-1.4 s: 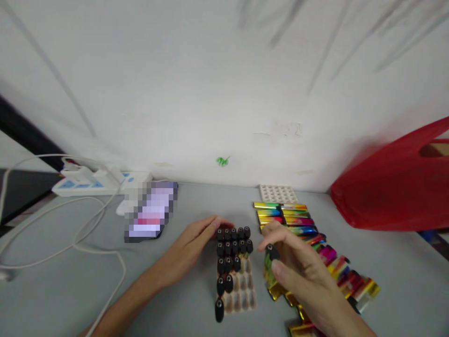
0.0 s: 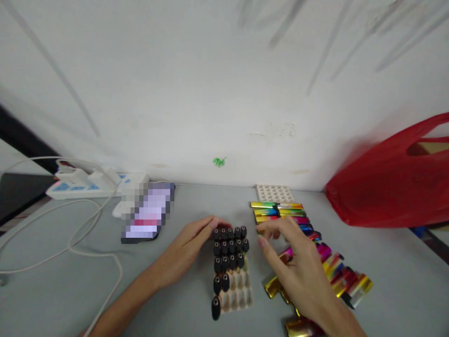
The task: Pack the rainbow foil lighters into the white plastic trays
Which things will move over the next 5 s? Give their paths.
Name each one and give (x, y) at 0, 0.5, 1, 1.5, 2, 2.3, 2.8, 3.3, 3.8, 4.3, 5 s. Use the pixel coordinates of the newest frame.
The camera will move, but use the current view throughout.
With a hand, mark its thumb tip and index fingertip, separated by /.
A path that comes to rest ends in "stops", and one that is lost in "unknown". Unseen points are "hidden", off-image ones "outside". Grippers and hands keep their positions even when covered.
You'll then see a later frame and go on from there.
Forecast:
green and gold foil lighter: (241, 260) (241, 260) (241, 260) (241, 260) (241, 260) (238, 265) (240, 269) stops
green and gold foil lighter: (261, 228) (266, 230) (261, 236) (272, 225) (292, 243) (283, 240) (286, 238) (288, 243) (291, 245) (291, 243) (283, 246)
left hand: (220, 220)/(232, 230) (221, 220)/(233, 228) (220, 220)/(232, 228) (210, 214)/(230, 227) (213, 336)/(235, 220) (215, 318)/(234, 220) (218, 301)/(239, 230) (216, 301)/(238, 231) (214, 303)/(239, 233) (216, 309)/(239, 234) (224, 308)/(240, 233)
right hand: (262, 239)/(258, 235) (273, 234)/(264, 229) (260, 239)/(259, 234) (265, 230)/(267, 221) (285, 215)/(281, 231) (281, 217)/(270, 234) (287, 223)/(295, 257) (282, 221)/(296, 260) (282, 226)/(297, 263) (282, 222)/(297, 259) (276, 227)/(290, 266)

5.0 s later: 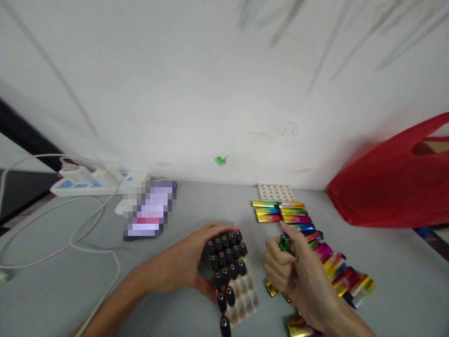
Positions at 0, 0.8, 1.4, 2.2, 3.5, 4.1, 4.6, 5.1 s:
white plastic lighter tray: (236, 286) (237, 270) (232, 269) (233, 270) stops
green and gold foil lighter: (241, 268) (239, 253) stops
green and gold foil lighter: (285, 244) (266, 252) (248, 263) (245, 274) stops
red and gold foil lighter: (269, 218) (269, 218) (269, 218) (269, 218) (255, 235) (256, 234) (278, 232) (294, 242)
left hand: (225, 305)/(241, 231) (228, 292)/(234, 223) (228, 291)/(235, 226) stops
right hand: (277, 225)/(291, 265) (266, 238)/(251, 246) (246, 270)/(250, 282) (247, 284)/(253, 282) (264, 238)/(251, 227) (257, 238)/(256, 234) (280, 218)/(267, 236) (287, 221)/(298, 262)

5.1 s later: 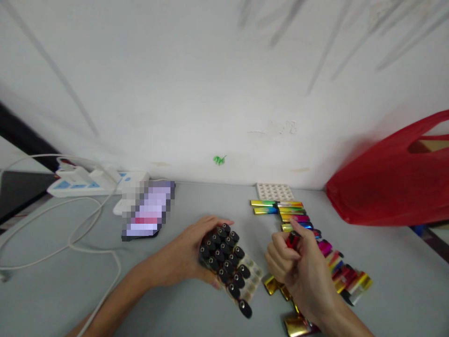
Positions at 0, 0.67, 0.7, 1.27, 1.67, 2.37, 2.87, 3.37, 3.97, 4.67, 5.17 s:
red and gold foil lighter: (293, 241) (286, 242) (286, 242) (281, 246) (268, 243) (252, 252) (249, 261) (248, 264) stops
blue and gold foil lighter: (265, 210) (265, 210) (265, 210) (265, 210) (265, 210) (265, 210) (265, 210) (264, 211) (252, 231) (247, 247) (252, 244)
right hand: (285, 220)/(297, 261) (282, 220)/(291, 261) (282, 221)/(291, 261) (274, 225)/(285, 265) (265, 228)/(255, 241) (250, 251)/(248, 262) (248, 267)/(240, 254) (265, 237)/(257, 215) (263, 240)/(250, 225) (261, 240)/(251, 239) (253, 249)/(246, 235)

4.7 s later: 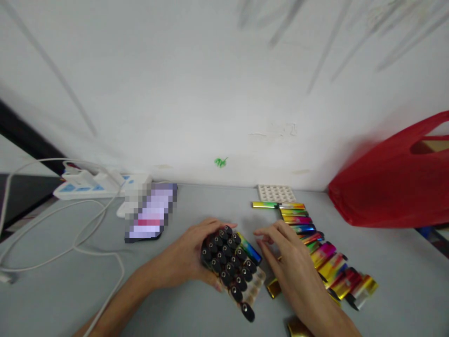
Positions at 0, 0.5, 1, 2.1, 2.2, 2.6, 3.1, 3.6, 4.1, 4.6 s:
blue and gold foil lighter: (249, 249) (255, 246) (257, 248) (283, 254) (281, 259) (275, 238) (284, 245) (282, 246) (288, 247) (289, 253)
left hand: (230, 293)/(238, 229) (229, 294)/(238, 230) (229, 293)/(238, 231) (227, 294)/(238, 232) (228, 295)/(239, 232) (231, 297)/(239, 235) (230, 301)/(237, 240) (230, 306)/(238, 236) (232, 301)/(240, 235) (230, 301)/(239, 235)
right hand: (264, 242)/(253, 241) (256, 251)/(248, 237) (264, 236)/(253, 244) (282, 221)/(276, 243) (276, 224)/(272, 249) (279, 223)/(275, 261) (279, 225)/(289, 265) (278, 226)/(288, 267) (288, 219)/(291, 267) (282, 226)/(293, 271)

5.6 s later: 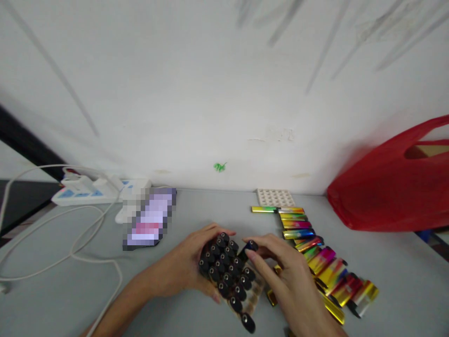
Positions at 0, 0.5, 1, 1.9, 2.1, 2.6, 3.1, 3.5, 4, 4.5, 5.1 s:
blue and gold foil lighter: (247, 251) (246, 253) (245, 254) (245, 254) (246, 254) (247, 248) (242, 258) (243, 261) stops
green and gold foil lighter: (264, 209) (264, 209) (264, 209) (264, 209) (264, 209) (264, 209) (264, 209) (264, 209) (264, 209) (264, 208) (260, 225)
left hand: (227, 308)/(237, 238) (227, 307)/(237, 238) (229, 306)/(238, 239) (228, 307)/(238, 238) (229, 306)/(237, 238) (224, 300)/(233, 234) (219, 290)/(231, 232) (221, 291)/(232, 228) (207, 283)/(232, 230) (203, 284)/(235, 231) (208, 285)/(234, 232)
right hand: (249, 253)/(242, 245) (247, 260)/(236, 249) (246, 257)/(234, 245) (248, 252)/(242, 258) (250, 252)/(246, 257) (250, 243)/(249, 253) (240, 258)/(239, 259) (251, 249)/(257, 273) (253, 243)/(243, 249) (275, 219)/(262, 212) (256, 219)/(249, 221)

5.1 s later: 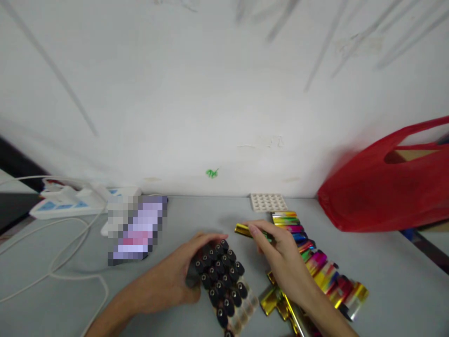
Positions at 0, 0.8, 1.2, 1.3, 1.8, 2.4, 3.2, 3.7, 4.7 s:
green and gold foil lighter: (253, 232) (274, 241) (275, 246) (275, 246) (277, 249) (272, 249) (262, 250) (249, 267) (249, 282)
right hand: (249, 226)/(242, 228) (273, 218)/(277, 257) (272, 221)/(276, 264) (273, 221)/(276, 264) (267, 232)/(278, 266) (265, 228)/(276, 267) (265, 226)/(256, 261) (249, 242)/(252, 273) (266, 243)/(263, 250)

